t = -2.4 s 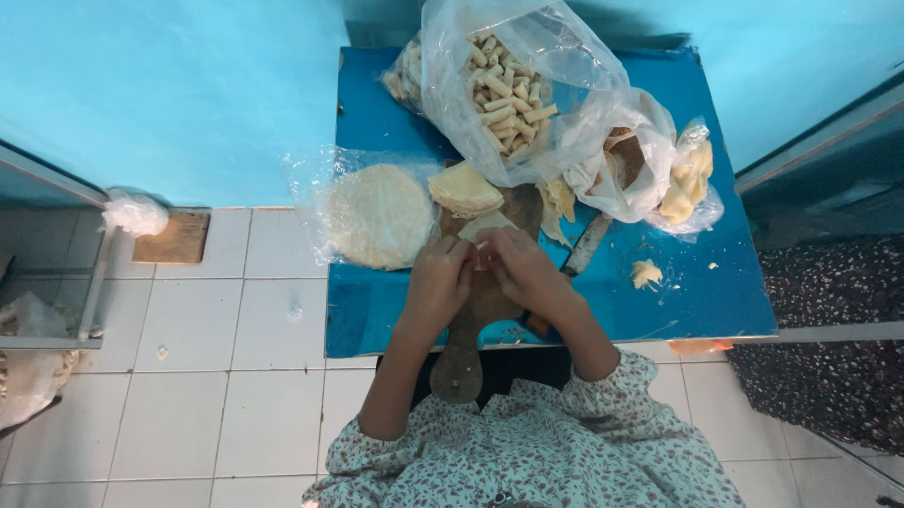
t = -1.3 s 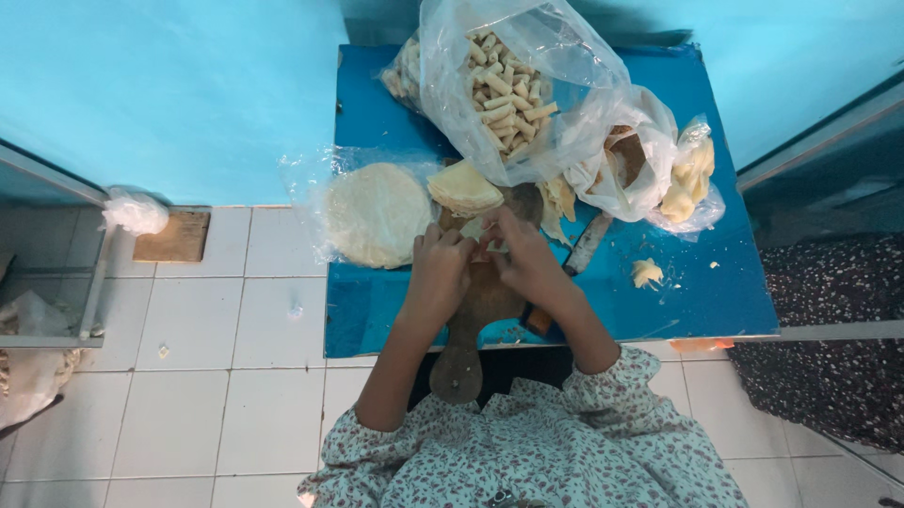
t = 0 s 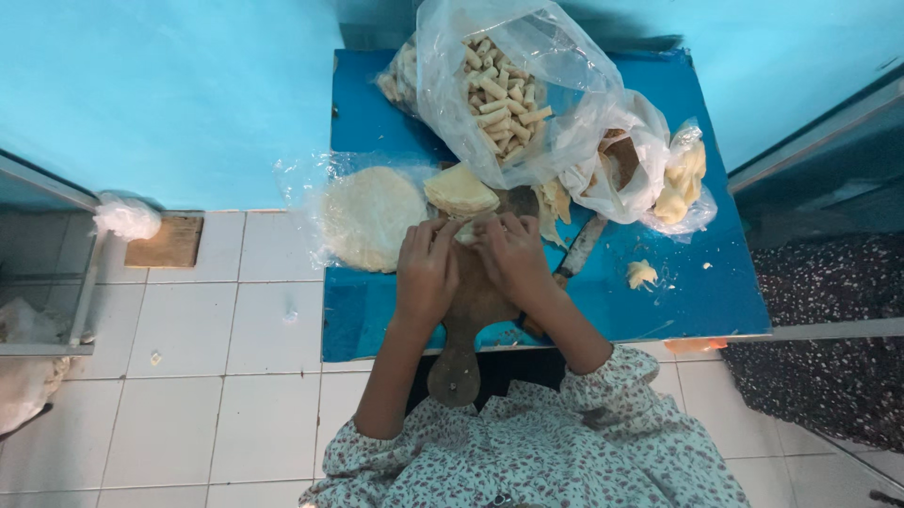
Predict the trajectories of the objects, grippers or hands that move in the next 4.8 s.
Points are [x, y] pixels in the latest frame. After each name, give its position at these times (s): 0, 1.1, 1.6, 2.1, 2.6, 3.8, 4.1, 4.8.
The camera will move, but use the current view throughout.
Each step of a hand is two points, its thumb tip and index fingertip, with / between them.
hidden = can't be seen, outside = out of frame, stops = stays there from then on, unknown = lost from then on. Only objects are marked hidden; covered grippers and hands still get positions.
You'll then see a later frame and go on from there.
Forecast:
white plastic spoon: hidden hidden [616, 168] [632, 177] [635, 180] [503, 236] [530, 221] [496, 263]
left hand: [449, 248]/[456, 222] [473, 256]/[458, 230] [470, 244]/[459, 225] [465, 238]/[455, 228] [470, 233]/[463, 228] [456, 240]/[453, 226] [465, 247]/[464, 231] [456, 246]/[458, 232]
right hand: [480, 247]/[478, 228] [606, 205]/[630, 180] [626, 172]/[636, 145] [671, 176]/[689, 157] [675, 180]/[693, 161] [530, 245]/[535, 236] [559, 231]/[568, 227] [527, 277]/[541, 257]

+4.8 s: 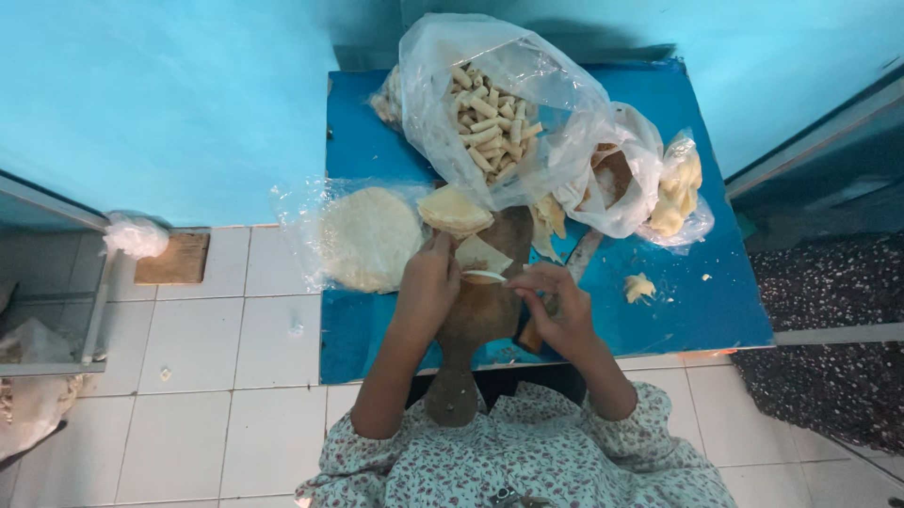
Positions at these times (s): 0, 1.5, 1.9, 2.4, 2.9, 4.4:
white plastic spoon: [490, 277] [496, 278] [623, 188] [594, 197] stops
left hand: [451, 259]/[453, 246] [456, 260]/[456, 248] [468, 263]/[470, 253] [469, 262]/[473, 253] [468, 267]/[474, 253] [469, 278]/[474, 267]
right hand: [522, 289]/[534, 269] [537, 302]/[523, 291] [621, 211]/[649, 188] [556, 235]/[574, 211] [509, 264]/[517, 229] [499, 281]/[495, 252]

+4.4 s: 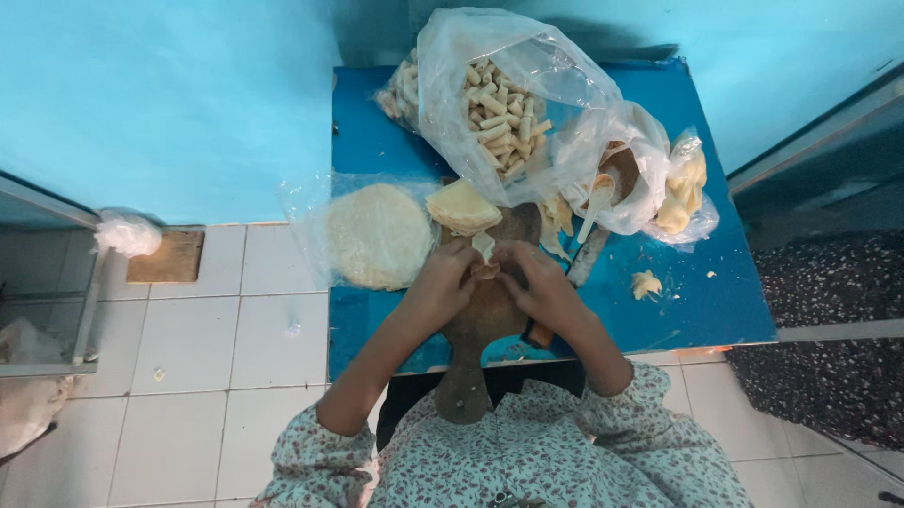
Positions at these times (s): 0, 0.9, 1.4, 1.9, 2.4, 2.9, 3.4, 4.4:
right hand: [502, 278]/[499, 250] [497, 284]/[495, 251] [495, 281]/[494, 250] [496, 278]/[491, 252] [493, 267]/[484, 227] [501, 268]/[489, 239] stops

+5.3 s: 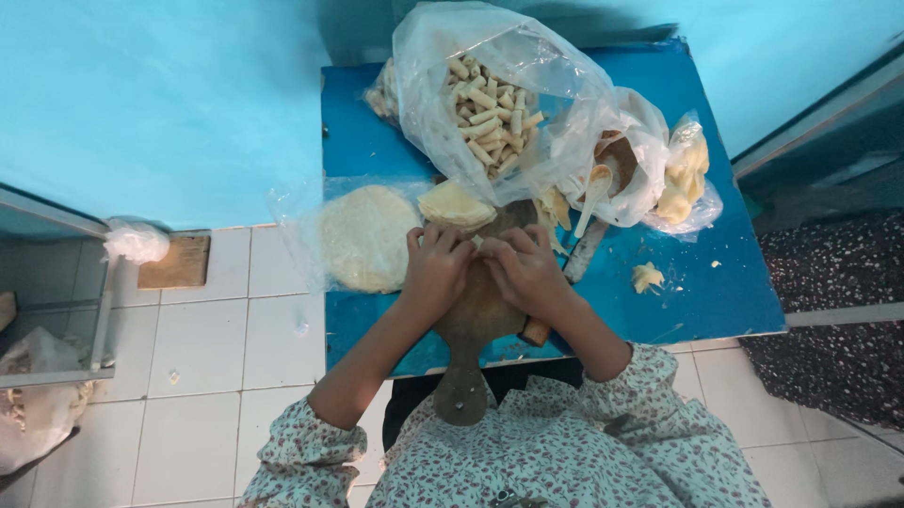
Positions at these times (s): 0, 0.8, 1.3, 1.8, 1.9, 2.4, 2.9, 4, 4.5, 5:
spring roll wrapper with filling: [477, 243] [467, 229] [543, 134] hidden hidden hidden hidden hidden hidden hidden
left hand: [468, 255]/[471, 250] [451, 242]/[451, 221] [448, 224]/[450, 209] [464, 216]/[467, 195] [466, 219]/[466, 195] [452, 209]/[452, 197] [449, 222]/[444, 170] [439, 216]/[442, 165] [452, 207]/[447, 206] [447, 203]/[442, 177]
right hand: [490, 262]/[484, 249] [480, 241]/[472, 216] [556, 150]/[570, 133] [521, 197]/[529, 193] [524, 204]/[532, 198] [508, 239]/[509, 231] [455, 219]/[454, 190] [485, 217]/[483, 208] [518, 206]/[535, 198] [528, 203]/[547, 193]

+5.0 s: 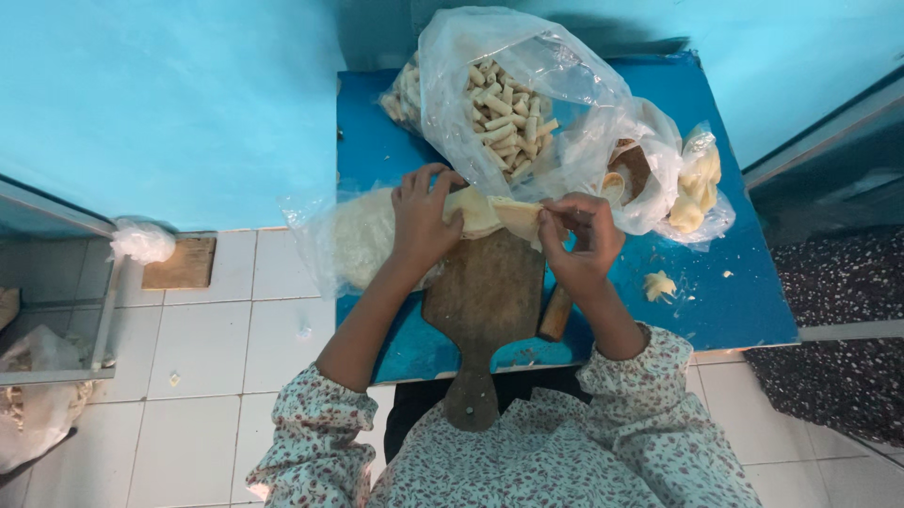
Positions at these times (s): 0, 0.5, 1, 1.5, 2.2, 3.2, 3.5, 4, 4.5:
thin stack of wedge-shaped wrappers: [517, 217] [478, 233] [473, 234] [466, 228] [453, 209] [481, 230] [483, 239] [483, 236] [441, 229]
wedge-shaped wrapper: hidden hidden hidden [522, 229] [478, 264] [486, 269] stops
left hand: [460, 212]/[456, 185] [455, 218]/[477, 199] [475, 255]/[476, 189] [437, 230]/[438, 178] [423, 212]/[419, 166] [488, 247]/[468, 185] [481, 247]/[476, 186] [482, 243]/[468, 189] [455, 230]/[450, 210]
right hand: [544, 212]/[563, 202] [485, 259]/[491, 236] [480, 255]/[489, 232] [550, 222]/[566, 210] [493, 271]/[494, 244] [498, 243]/[513, 217] [505, 241]/[520, 219] [500, 249]/[520, 221] [543, 240]/[572, 229]

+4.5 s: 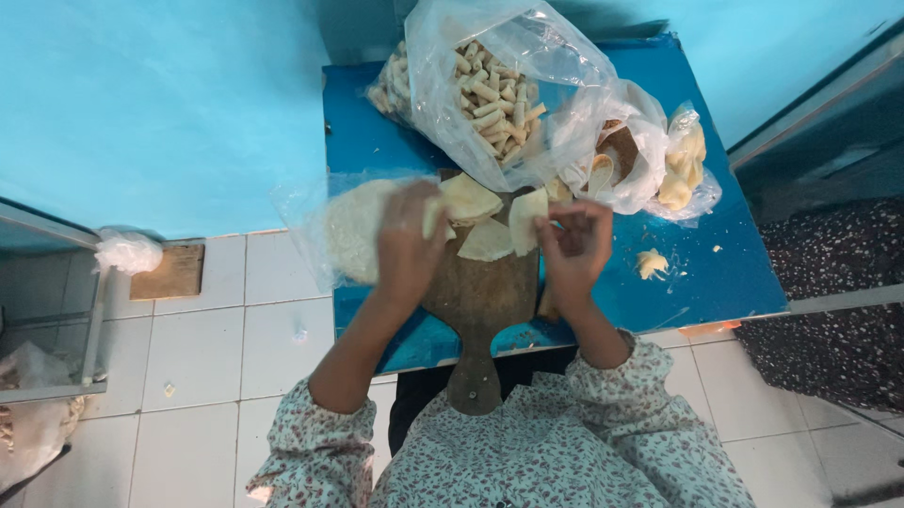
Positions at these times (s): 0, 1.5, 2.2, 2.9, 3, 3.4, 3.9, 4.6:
thin stack of wedge-shaped wrappers: [434, 219] [418, 221] [418, 221] [418, 221] [418, 221] [418, 221] [433, 228] [456, 244]
wedge-shaped wrapper: [527, 220] [503, 259] [544, 236] [491, 251] [489, 249] [490, 250] [490, 262] [490, 262]
left hand: [448, 218]/[442, 199] [497, 255]/[487, 212] [463, 223]/[467, 223] [476, 247]/[482, 201] [473, 245]/[473, 195] [478, 253]/[473, 199] [431, 244]/[430, 231] [438, 215]/[449, 218]
right hand: [535, 224]/[563, 212] [511, 253]/[540, 233] [551, 235]/[570, 225] [508, 245]/[520, 210] [508, 246]/[522, 211] [509, 246]/[524, 209] [517, 241]/[533, 213] [487, 267]/[505, 225]

